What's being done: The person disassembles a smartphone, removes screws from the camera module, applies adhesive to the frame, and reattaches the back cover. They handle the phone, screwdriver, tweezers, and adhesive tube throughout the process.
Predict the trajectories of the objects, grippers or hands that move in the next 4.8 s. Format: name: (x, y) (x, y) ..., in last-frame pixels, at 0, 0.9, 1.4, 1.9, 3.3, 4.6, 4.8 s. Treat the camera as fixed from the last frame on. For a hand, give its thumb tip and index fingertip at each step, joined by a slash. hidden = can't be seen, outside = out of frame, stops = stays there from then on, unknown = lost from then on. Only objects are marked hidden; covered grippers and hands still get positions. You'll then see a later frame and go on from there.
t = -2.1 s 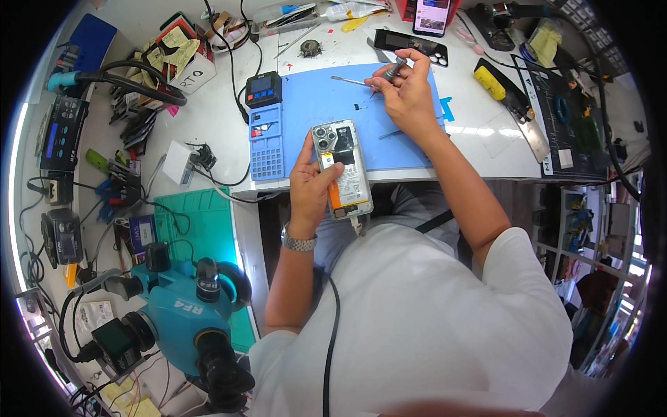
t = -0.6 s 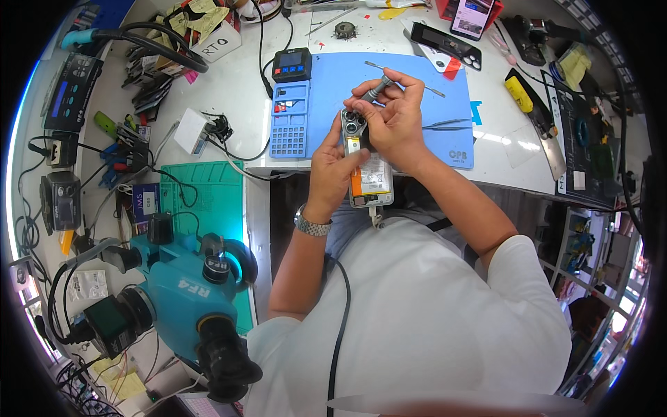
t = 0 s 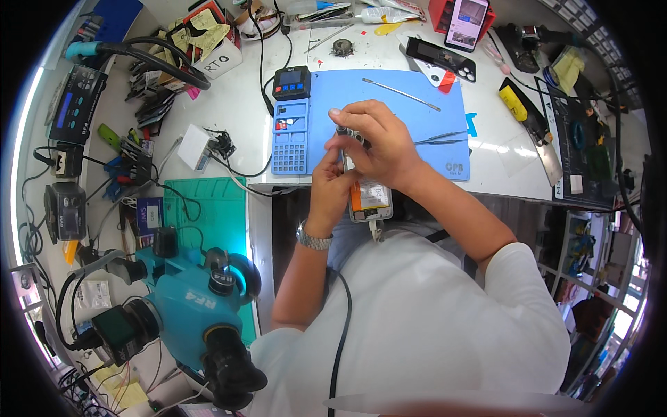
gray precision screwdriver: (352, 137) (343, 130) (367, 66) (372, 43) (386, 62) (375, 47) (374, 49)
left hand: (359, 171)/(353, 138) (361, 168)/(346, 132) (366, 168)/(347, 130) (367, 166)/(347, 129) (366, 169)/(339, 127) (366, 166)/(356, 132) (366, 166)/(356, 133)
right hand: (351, 134)/(336, 119) (351, 128)/(341, 109) (356, 73)/(374, 50) (360, 44)/(379, 33) (377, 59)/(400, 45) (364, 45)/(382, 37) (364, 47)/(382, 39)

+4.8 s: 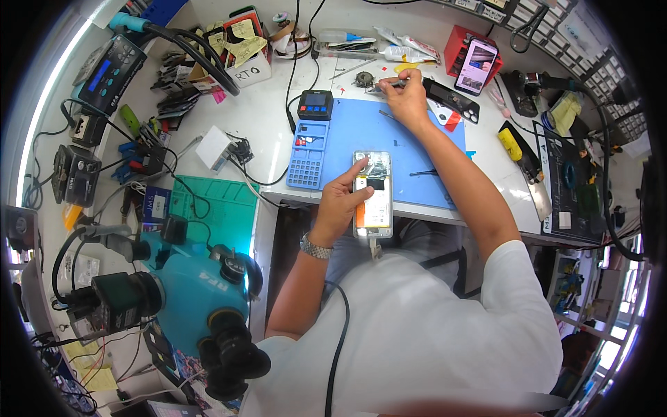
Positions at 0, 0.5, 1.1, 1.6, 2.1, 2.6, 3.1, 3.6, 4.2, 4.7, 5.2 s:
gray precision screwdriver: (392, 85) (374, 81) (361, 80) (396, 138) (421, 129) (420, 132) (402, 157) (402, 163) stops
left hand: (373, 190)/(367, 160) (373, 191)/(369, 163) (372, 191)/(362, 157) (373, 194)/(353, 152) (373, 194)/(353, 152) (373, 192)/(361, 156) (376, 192)/(376, 180) (373, 190)/(373, 181) (375, 192)/(374, 184) (376, 191)/(375, 185) (377, 192)/(373, 177)
right hand: (383, 83)/(400, 77) (381, 94)/(370, 84) (372, 92)/(368, 88) (402, 156)/(396, 151) (416, 129)/(428, 105) (414, 129)/(431, 110) (398, 162)/(420, 136) (397, 169)/(418, 144) (393, 172)/(414, 146) stops

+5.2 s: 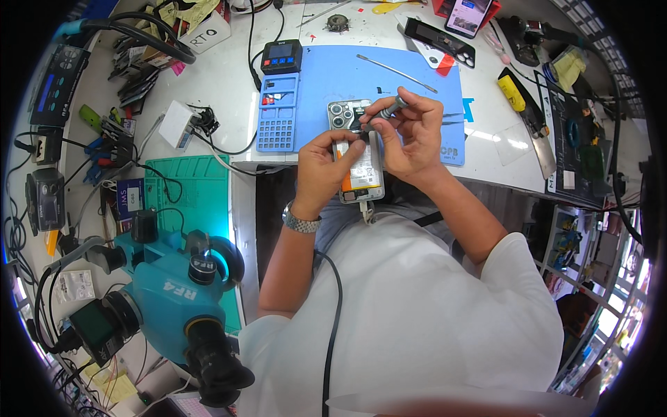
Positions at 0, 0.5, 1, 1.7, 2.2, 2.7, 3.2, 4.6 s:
gray precision screwdriver: (382, 113) (373, 85) (357, 90) (353, 90) (354, 82) (358, 87) (352, 84) (438, 107)
left hand: (362, 147)/(356, 129) (363, 150)/(325, 104) stops
right hand: (377, 122)/(399, 92) (365, 94)/(386, 70) (362, 92)/(362, 73) (356, 93)/(354, 72) (357, 88)/(360, 65) (352, 90)/(359, 69) (353, 93)/(355, 69) (426, 107)/(455, 88)

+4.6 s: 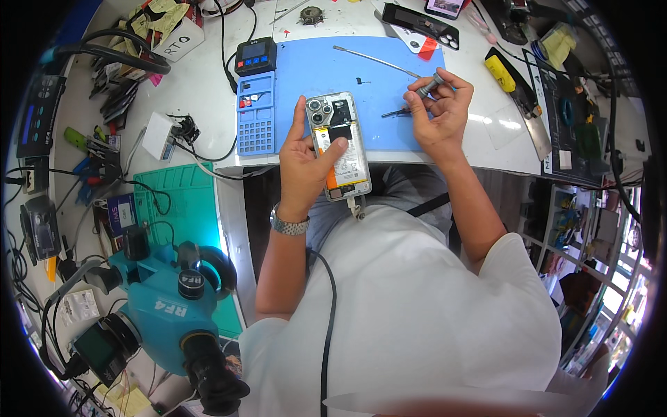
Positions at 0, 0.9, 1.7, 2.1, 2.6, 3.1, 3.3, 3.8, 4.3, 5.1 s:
gray precision screwdriver: (422, 93) (422, 92) (378, 95) (377, 97) (361, 94) (368, 95) (368, 91) (363, 93) (382, 87) (370, 11)
right hand: (410, 94)/(439, 72) (408, 94)/(436, 72) (366, 105)/(393, 78) (364, 108)/(389, 80) (367, 99)/(371, 83) (369, 100)/(372, 81) (368, 99)/(374, 80) (369, 100)/(374, 82) (377, 92)/(401, 66) (353, 24)/(348, 17)

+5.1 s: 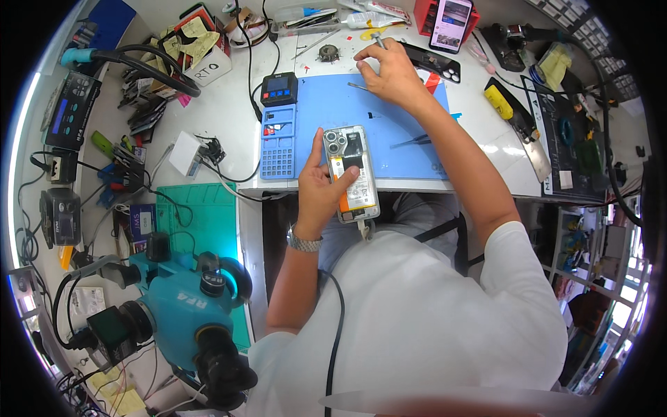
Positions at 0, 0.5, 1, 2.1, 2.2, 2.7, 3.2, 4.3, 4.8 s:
gray precision screwdriver: (379, 50) (344, 45) (377, 91) (417, 100) (414, 101) (437, 93) (436, 94) (373, 135) (370, 138)
right hand: (365, 62)/(361, 56) (343, 57)/(344, 55) (391, 114)/(382, 105) (407, 113)/(408, 110) (407, 115)/(407, 111) (427, 95)/(447, 69) (426, 94)/(447, 78) (361, 146)/(383, 113) (361, 151)/(380, 117)

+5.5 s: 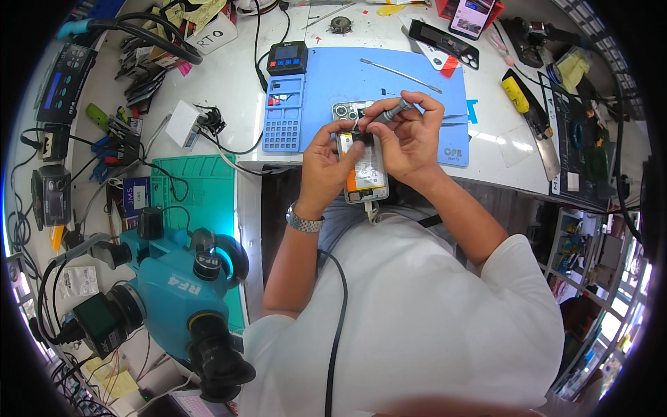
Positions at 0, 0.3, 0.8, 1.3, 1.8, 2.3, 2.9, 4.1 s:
opened smartphone without back cover: (361, 152) (361, 153) (361, 153) (360, 158) (359, 166) (358, 167) (359, 150) (328, 134)
gray precision screwdriver: (385, 116) (370, 111) (358, 113) (344, 117) (344, 123) (340, 132) (383, 59) (379, 78)
left hand: (363, 148)/(352, 120) (360, 150)/(328, 102) (360, 152)/(329, 103) (354, 157)/(335, 113) (354, 149)/(339, 125) (353, 154)/(331, 115) (362, 150)/(328, 103) (362, 146)/(334, 123)
right hand: (373, 126)/(400, 94) (358, 123)/(382, 94) (350, 124)/(362, 95) (346, 128)/(335, 103) (344, 127)/(332, 103) (342, 129)/(324, 109) (382, 74)/(388, 47) (371, 180)/(357, 156)

